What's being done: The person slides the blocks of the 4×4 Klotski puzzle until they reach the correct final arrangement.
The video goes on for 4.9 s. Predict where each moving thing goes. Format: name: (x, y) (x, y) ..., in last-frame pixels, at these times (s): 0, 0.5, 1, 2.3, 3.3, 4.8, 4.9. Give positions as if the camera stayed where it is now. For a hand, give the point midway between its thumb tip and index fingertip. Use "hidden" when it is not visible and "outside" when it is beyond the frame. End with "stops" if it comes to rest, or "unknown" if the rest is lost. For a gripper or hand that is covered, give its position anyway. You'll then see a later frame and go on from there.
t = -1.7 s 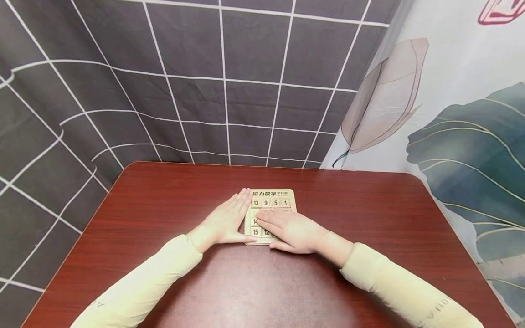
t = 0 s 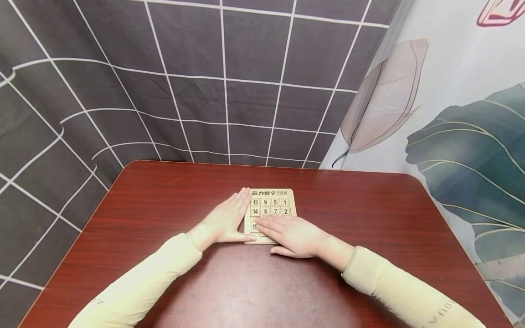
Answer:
wooden tile numbered 12: (266, 231) (266, 231) (266, 231) (255, 231) stops
wooden tile numbered 8: hidden hidden hidden (277, 231) (266, 231) stops
right hand: (266, 239) (266, 232) (277, 245) (284, 246) (277, 246) (292, 242) (293, 240)

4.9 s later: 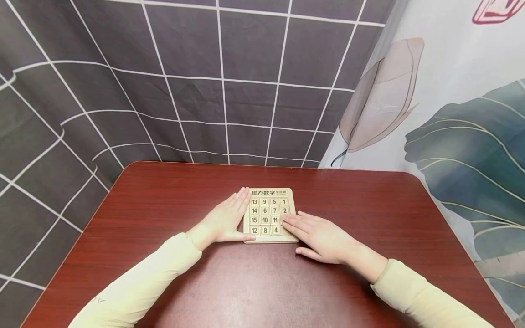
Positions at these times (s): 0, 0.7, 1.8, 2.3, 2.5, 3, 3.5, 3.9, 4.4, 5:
right hand: (292, 239) (298, 243) (294, 227) (297, 236) (296, 232) (290, 213) (293, 224) (288, 216) (283, 214) (291, 214)

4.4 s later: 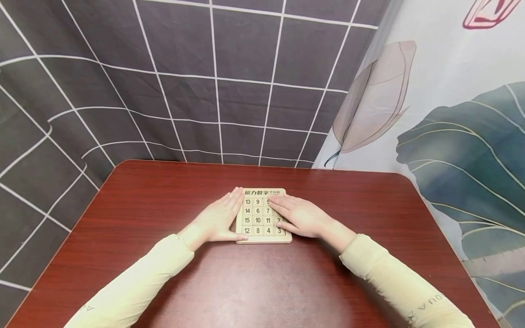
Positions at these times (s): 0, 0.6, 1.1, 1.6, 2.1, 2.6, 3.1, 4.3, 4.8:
right hand: (276, 214) (284, 213) (266, 213) (273, 213) (270, 213) (256, 214) (260, 214) (255, 218) (255, 215)

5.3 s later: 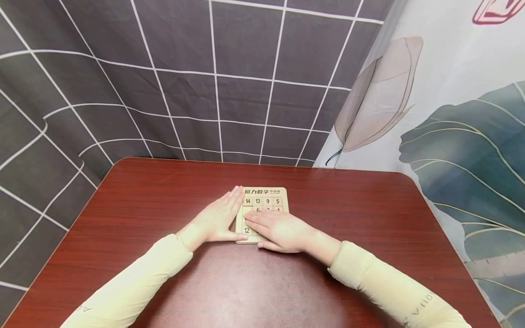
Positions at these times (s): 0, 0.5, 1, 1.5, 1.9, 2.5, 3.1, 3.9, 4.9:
wooden tile numbered 12: (247, 231) (247, 231) (247, 230) (247, 225) (247, 220) stops
wooden tile numbered 8: (258, 230) (258, 230) (258, 230) (258, 230) (258, 230) (257, 230) (247, 230) stops
right hand: (254, 233) (254, 225) (256, 237) (257, 240) (257, 234) (268, 243) (261, 244) (278, 245) (292, 244)

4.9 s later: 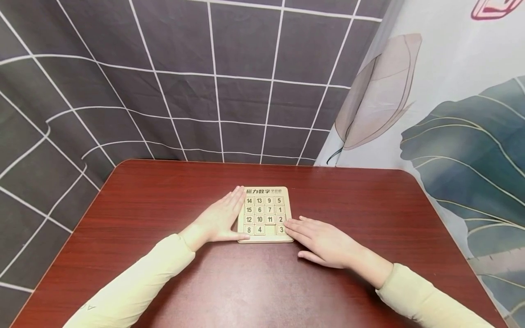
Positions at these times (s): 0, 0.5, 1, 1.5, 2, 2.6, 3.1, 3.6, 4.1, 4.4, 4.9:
wooden tile numbered 3: (281, 230) (272, 229) stops
right hand: (294, 243) (285, 244) (288, 236) (291, 239) (292, 241) (289, 222) (290, 233) (288, 218) (285, 213) (286, 219) (283, 214)

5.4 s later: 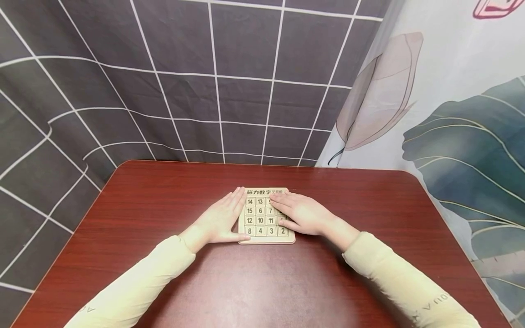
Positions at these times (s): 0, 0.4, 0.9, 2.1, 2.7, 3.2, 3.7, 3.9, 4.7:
right hand: (277, 213) (286, 213) (275, 212) (276, 214) (259, 215) (263, 215) (268, 218) (263, 224) (259, 219)

